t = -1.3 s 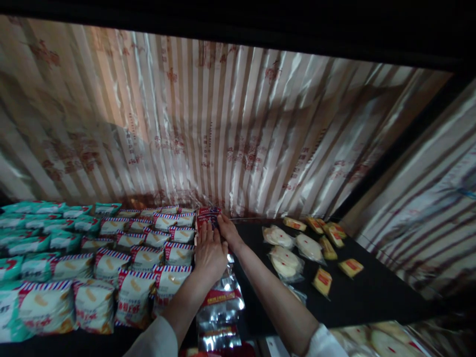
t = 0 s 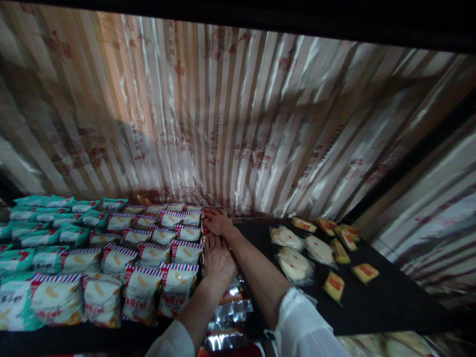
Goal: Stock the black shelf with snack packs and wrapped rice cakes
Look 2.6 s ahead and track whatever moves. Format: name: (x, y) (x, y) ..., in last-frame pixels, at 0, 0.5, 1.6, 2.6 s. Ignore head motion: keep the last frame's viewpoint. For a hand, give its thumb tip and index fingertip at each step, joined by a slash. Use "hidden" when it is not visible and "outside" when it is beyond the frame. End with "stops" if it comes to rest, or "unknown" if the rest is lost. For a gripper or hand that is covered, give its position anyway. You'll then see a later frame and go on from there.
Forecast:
right hand: (204, 220)/(203, 216) (205, 221)/(203, 218) (205, 222)/(203, 216) (245, 228)/(238, 226)

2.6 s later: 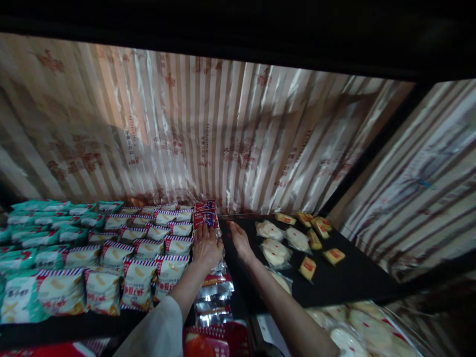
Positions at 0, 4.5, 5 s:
left hand: (219, 239)/(212, 228) outside outside
right hand: (231, 222)/(226, 221) outside outside

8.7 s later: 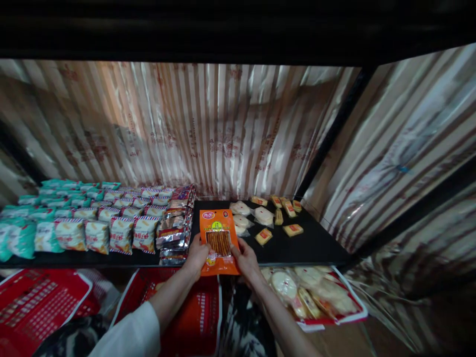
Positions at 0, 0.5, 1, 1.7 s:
orange snack stick pack: (219, 241) (216, 210) (209, 203) (208, 203)
left hand: (210, 246)/(207, 233) (214, 222)/(212, 216) (212, 217)/(215, 214) (212, 214)/(214, 215)
right hand: (231, 244)/(228, 237) (225, 214)/(224, 211) (218, 208)/(216, 206) (218, 208)/(217, 205)

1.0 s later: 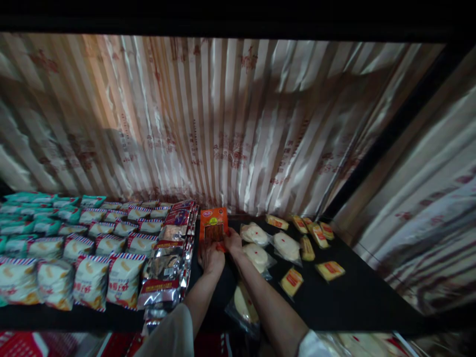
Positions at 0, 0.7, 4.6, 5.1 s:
left hand: (218, 249)/(221, 244) (218, 245)/(220, 243) outside outside
right hand: (225, 233)/(222, 229) (224, 233)/(223, 227) outside outside

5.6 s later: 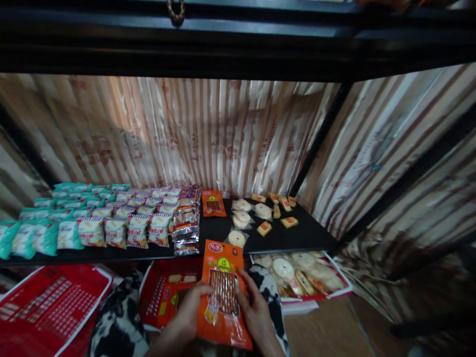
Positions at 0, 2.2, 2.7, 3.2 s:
orange snack stick pack: (223, 293) (214, 207) stops
left hand: (213, 291)/(214, 285) (217, 207)/(215, 209) (217, 211)/(210, 207) (219, 206)/(216, 205)
right hand: (237, 288)/(237, 271) (221, 205)/(219, 206) (221, 207)/(219, 207) (220, 207)/(219, 201)

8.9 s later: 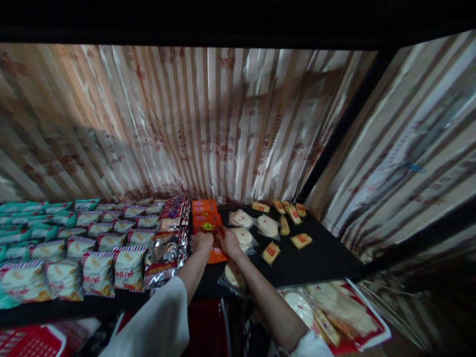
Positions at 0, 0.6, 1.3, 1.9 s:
right hand: (219, 235)/(217, 227) (216, 226)/(215, 227) (218, 229)/(215, 226) (215, 236)/(213, 227)

